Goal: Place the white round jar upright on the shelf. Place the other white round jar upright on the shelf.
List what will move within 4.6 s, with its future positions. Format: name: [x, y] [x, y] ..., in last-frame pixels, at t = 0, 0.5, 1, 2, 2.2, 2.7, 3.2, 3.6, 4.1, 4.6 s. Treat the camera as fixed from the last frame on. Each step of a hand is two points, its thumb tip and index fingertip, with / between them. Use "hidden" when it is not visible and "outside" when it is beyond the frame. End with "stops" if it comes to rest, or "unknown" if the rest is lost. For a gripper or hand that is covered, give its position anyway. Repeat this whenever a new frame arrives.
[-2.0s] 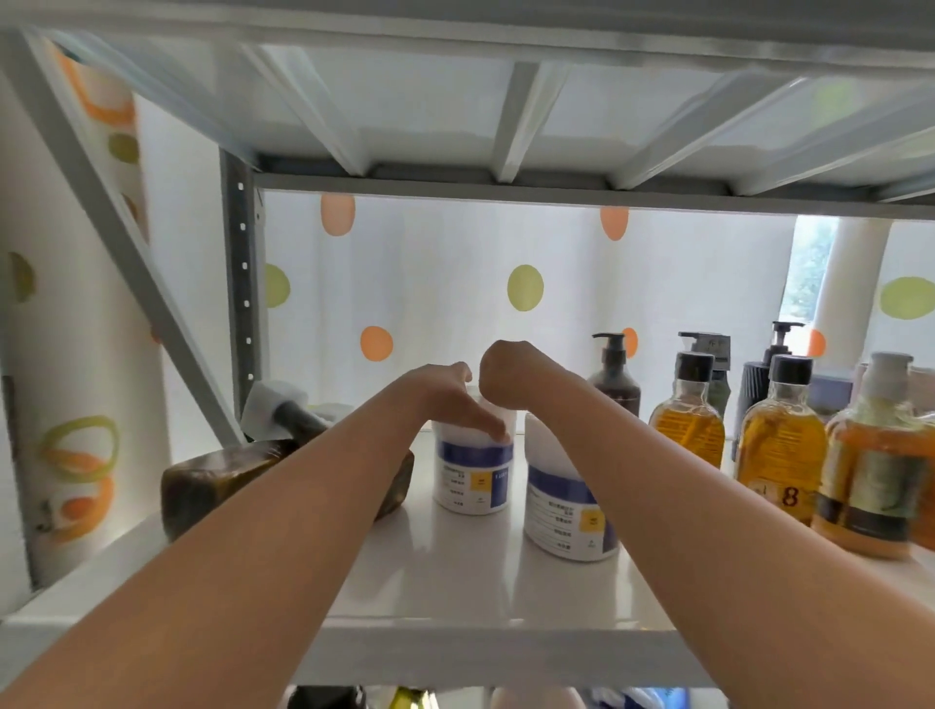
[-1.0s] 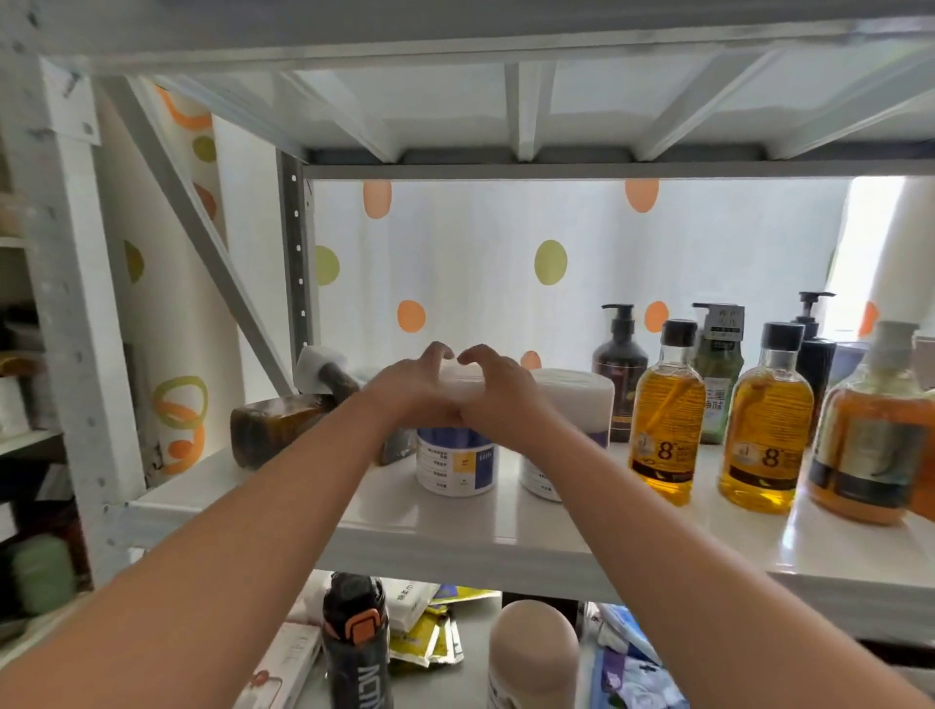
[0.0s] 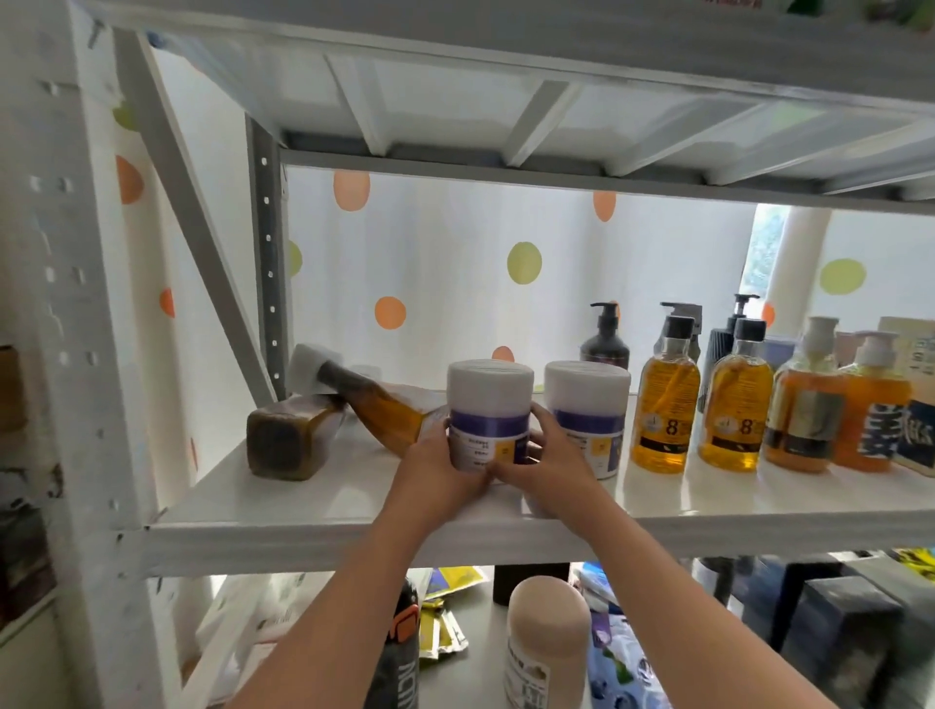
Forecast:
amber square bottle with white foam cap: [377, 408] [377, 408] [377, 408] [374, 422] [376, 422] [388, 385] [418, 354] [487, 329] [535, 345] [539, 349]
left hand: [501, 465]/[463, 403] [492, 447]/[458, 407] [397, 389]/[392, 385] [348, 385]/[336, 387] [339, 375]/[335, 380] [370, 328]/[359, 338] [434, 309]/[407, 325] [496, 291]/[477, 303] [540, 318]/[532, 320] [533, 324]/[530, 325]
right hand: [487, 466]/[508, 411] [493, 448]/[529, 377] [422, 405]/[423, 363] [342, 397]/[354, 390] [337, 398]/[352, 390] [359, 349]/[367, 345] [430, 324]/[429, 314] [498, 289]/[494, 292] [541, 311]/[540, 316] [548, 320]/[543, 318]

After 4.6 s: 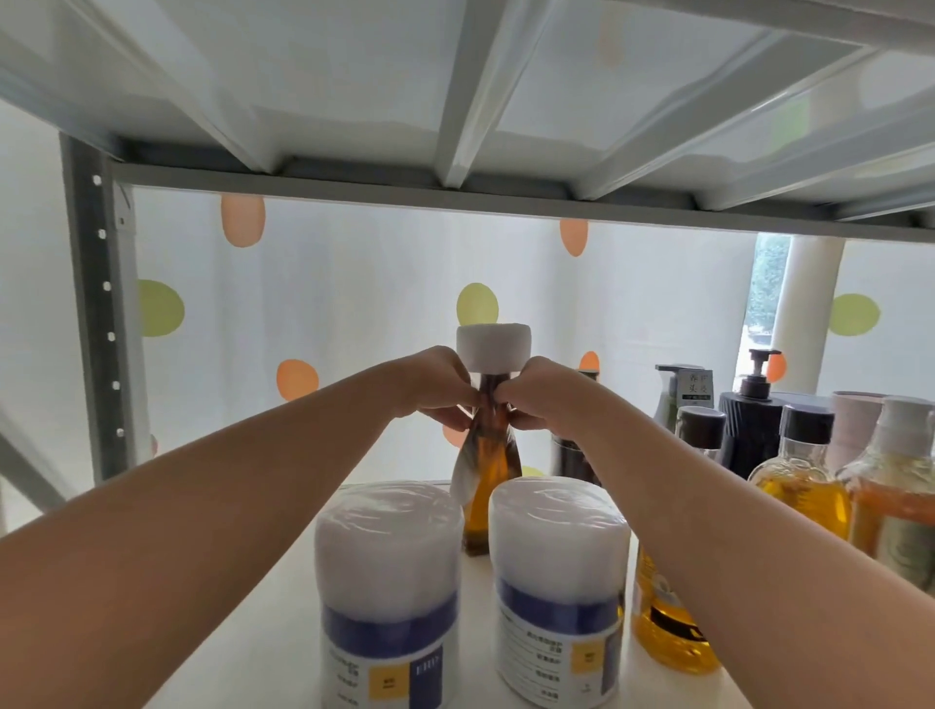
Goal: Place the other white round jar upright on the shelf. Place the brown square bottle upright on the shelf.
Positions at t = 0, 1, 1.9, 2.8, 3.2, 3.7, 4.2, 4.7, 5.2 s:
amber square bottle with white foam cap: [489, 446] [503, 455] [458, 460] stops
dark brown square bottle with white foam cap: hidden hidden outside outside outside [1, 605] outside outside [17, 603]
left hand: [481, 404]/[478, 405] [465, 399]/[456, 402] [200, 553]/[164, 541] [192, 489]/[181, 485] [198, 482]/[210, 428] [220, 490]/[222, 436] [209, 478]/[189, 443] [226, 481]/[187, 446] [243, 474]/[212, 426]
right hand: [502, 399]/[495, 397] [491, 396]/[512, 390] [172, 503]/[184, 513] [164, 483]/[183, 492] [158, 446]/[178, 447] [191, 435]/[217, 443] [159, 445]/[200, 436] [220, 455]/[218, 437] [230, 454]/[241, 433]

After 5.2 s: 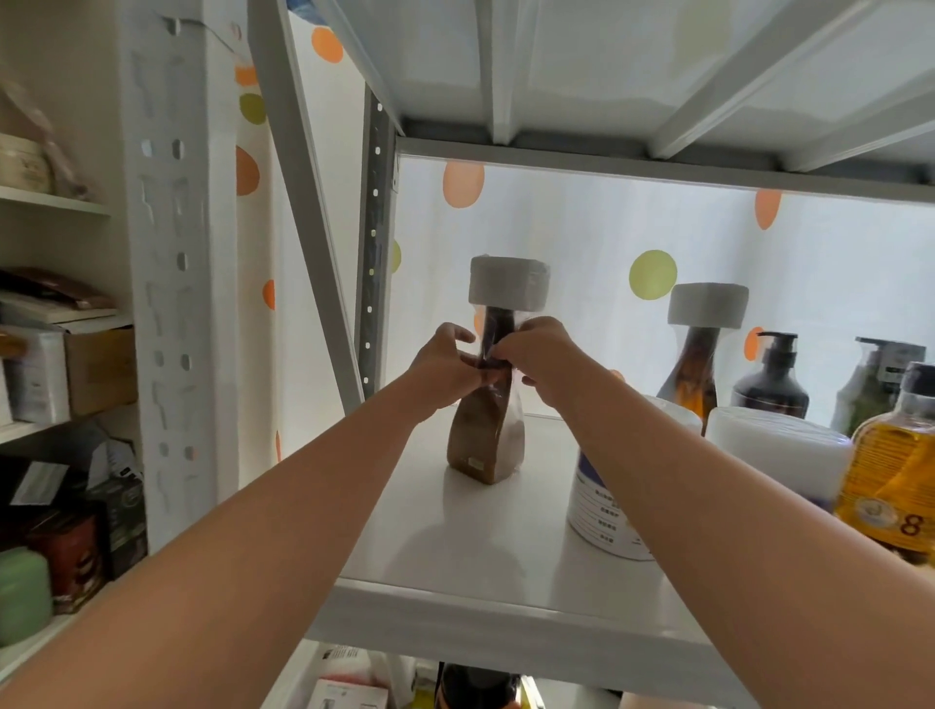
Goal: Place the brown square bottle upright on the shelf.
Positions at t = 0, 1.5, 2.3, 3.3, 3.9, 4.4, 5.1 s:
white round jar with blue band: [625, 485] [625, 485] [625, 485] [625, 485] [625, 485] [625, 485] [753, 503]
white round jar with blue band: [777, 460] [777, 460] [777, 460] [777, 460] [777, 460] [777, 460] [833, 506]
dark brown square bottle with white foam cap: [492, 392] [479, 388] [594, 357] [585, 376] [582, 374] [600, 365] [600, 365]
left hand: [508, 372]/[477, 338] [501, 382]/[479, 342] [612, 346]/[591, 311] [573, 444]/[566, 398] [575, 443]/[563, 397] [607, 334]/[591, 326] [703, 496]/[589, 399]
right hand: [500, 357]/[498, 345] [473, 359]/[487, 334] [588, 324]/[608, 306] [589, 357]/[602, 337] [648, 334]/[654, 334] [709, 357]/[696, 356] [745, 524]/[828, 414]

